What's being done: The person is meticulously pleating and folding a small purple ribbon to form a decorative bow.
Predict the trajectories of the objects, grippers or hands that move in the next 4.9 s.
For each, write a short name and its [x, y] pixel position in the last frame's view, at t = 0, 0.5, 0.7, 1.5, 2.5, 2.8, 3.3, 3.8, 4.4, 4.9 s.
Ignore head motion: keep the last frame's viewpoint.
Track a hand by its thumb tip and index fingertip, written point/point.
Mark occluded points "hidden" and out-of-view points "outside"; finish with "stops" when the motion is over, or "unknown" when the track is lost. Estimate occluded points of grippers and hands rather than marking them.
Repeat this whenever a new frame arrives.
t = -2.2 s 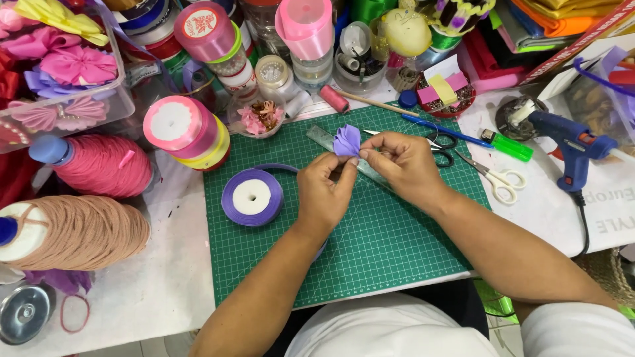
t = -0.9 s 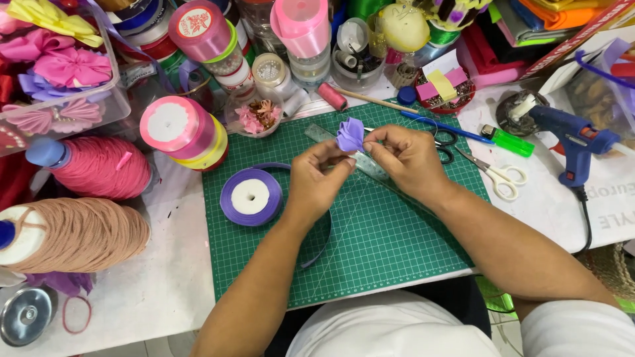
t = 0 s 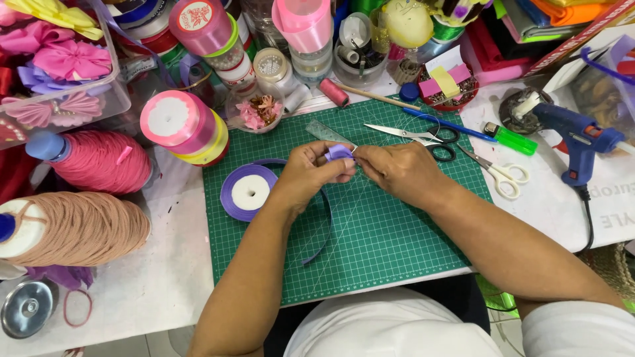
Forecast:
small folded purple ribbon bow: [339, 153] [340, 166] [339, 166] [341, 162] [342, 157] [342, 159] [340, 157] [349, 139] stops
left hand: [355, 164]/[353, 148] [351, 158]/[352, 152] [347, 158]/[352, 155] [353, 154]/[351, 143] [354, 165]/[353, 157] [354, 166]/[352, 159] [352, 165]/[350, 157] [361, 158]/[336, 118] [358, 153]/[323, 111] [357, 154]/[328, 113]
right hand: [361, 158]/[358, 153] [362, 158]/[358, 155] [359, 158]/[354, 154] [358, 151]/[353, 146] [359, 150]/[358, 148] [360, 155]/[359, 152] [358, 156]/[357, 156] [369, 143]/[363, 143] stops

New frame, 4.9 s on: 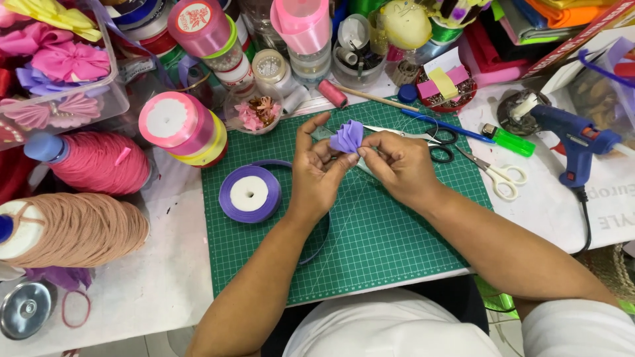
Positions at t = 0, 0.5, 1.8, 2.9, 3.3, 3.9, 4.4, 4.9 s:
small folded purple ribbon bow: [347, 138] [346, 139] [345, 176] [343, 166] [345, 168] [347, 168] [337, 164] [332, 158]
left hand: [356, 156]/[326, 115] [355, 158]/[330, 122] [351, 166]/[356, 164] [361, 172]/[355, 159] [362, 172]/[357, 163] [364, 171]/[359, 162] [355, 167]/[353, 160] [342, 153]/[339, 147]
right hand: [365, 148]/[360, 148] [365, 145]/[360, 145] [363, 155]/[359, 157] [365, 150]/[362, 152] [368, 149]/[362, 151] [364, 147]/[360, 149] [359, 158]/[357, 160] [362, 163]/[355, 165]

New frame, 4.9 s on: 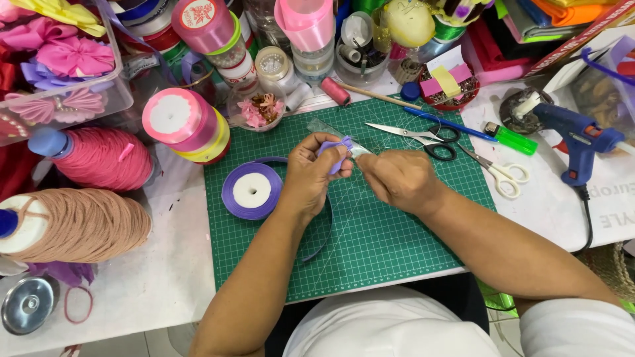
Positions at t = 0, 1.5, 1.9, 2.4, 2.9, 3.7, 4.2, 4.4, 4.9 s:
small folded purple ribbon bow: [335, 154] [349, 157] [346, 159] [347, 165] [357, 183] [350, 179] [348, 176] [342, 158] [344, 160]
sewing needle with white thread: [354, 157] [359, 150] [359, 152] [363, 156] [364, 164] [361, 166] [363, 168] [359, 158] [358, 156]
left hand: [345, 149]/[342, 143] [353, 146]/[349, 142] [351, 148]/[343, 148] [358, 158]/[350, 150] [367, 180]/[365, 170] [359, 177]/[355, 169] [358, 177]/[356, 171] [347, 151]/[335, 151] [347, 149]/[331, 155]

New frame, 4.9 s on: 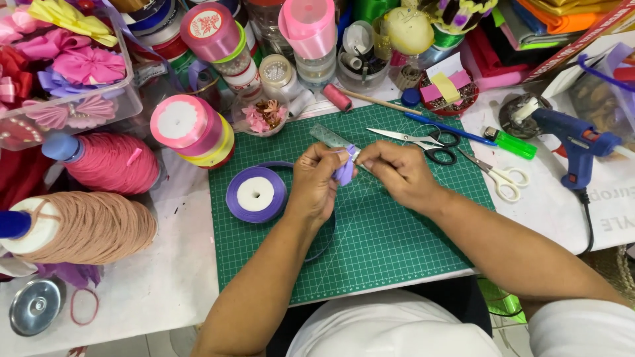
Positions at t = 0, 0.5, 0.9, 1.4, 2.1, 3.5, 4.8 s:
small folded purple ribbon bow: [345, 166] [344, 165] [346, 162] [355, 150] [355, 143] [347, 171] [345, 183]
left hand: [348, 154]/[333, 160] [350, 157]/[335, 161] [354, 159]/[341, 158] [341, 141]/[339, 122] [364, 155]/[347, 132] [357, 165]/[355, 157] [353, 173]/[356, 177]
right hand: [365, 158]/[350, 161] [375, 168]/[356, 146] [357, 158]/[356, 152] [368, 138]/[367, 136] [372, 139]/[367, 141] [353, 162]/[353, 160] [357, 169]/[351, 170]

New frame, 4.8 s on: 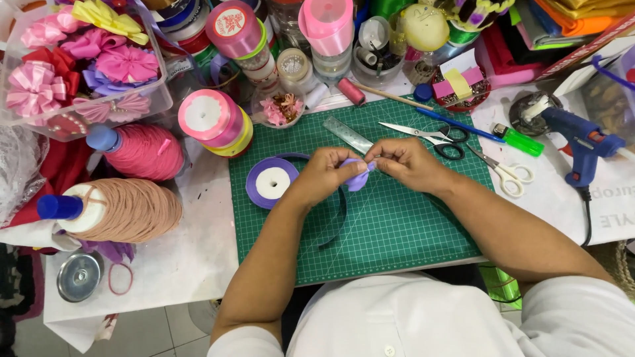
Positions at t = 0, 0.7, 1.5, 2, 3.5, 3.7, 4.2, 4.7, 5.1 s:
small folded purple ribbon bow: [357, 174] [361, 158] [362, 149] [354, 150] [360, 162] [363, 161] [356, 159] [360, 164] [350, 148]
left hand: [366, 165]/[368, 168] [365, 144]/[368, 146] [370, 148]/[360, 131] [369, 150]/[348, 127] [372, 165]/[351, 136] [375, 166]/[356, 138] [366, 159]/[346, 132] [371, 171]/[362, 133] [359, 144]/[333, 119]
right hand: [369, 161]/[363, 161] [372, 154]/[369, 149] [375, 145]/[377, 144] [369, 151]/[371, 149] [373, 151]/[374, 150] [378, 153]/[375, 152] [371, 160]/[372, 160] [376, 160]/[376, 161] [375, 153]/[371, 151]

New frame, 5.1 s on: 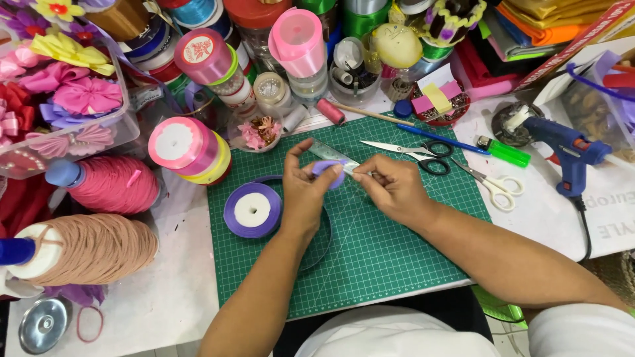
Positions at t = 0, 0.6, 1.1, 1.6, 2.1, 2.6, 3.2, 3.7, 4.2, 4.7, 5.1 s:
small folded purple ribbon bow: [330, 172] [247, 143] [185, 160] [1, 257] [79, 201] [328, 165] [341, 178] [332, 175] stops
sewing needle with white thread: [352, 174] [407, 125] [430, 115] [398, 145] [454, 87] [375, 152] [355, 169] stops
left hand: [338, 167]/[311, 143] [243, 136]/[227, 123] [181, 154]/[145, 138] outside [57, 193]/[59, 189] [337, 155]/[306, 145] [350, 173]/[319, 156] [340, 168]/[305, 156] [342, 168]/[307, 157] [344, 169]/[308, 158] [346, 170]/[311, 160]
right hand: [356, 176]/[351, 174] [411, 124]/[414, 130] [436, 115]/[440, 120] [404, 144]/[406, 147] [467, 83]/[479, 95] [381, 150]/[382, 147] [355, 168]/[352, 162] [356, 176]/[348, 170] stops

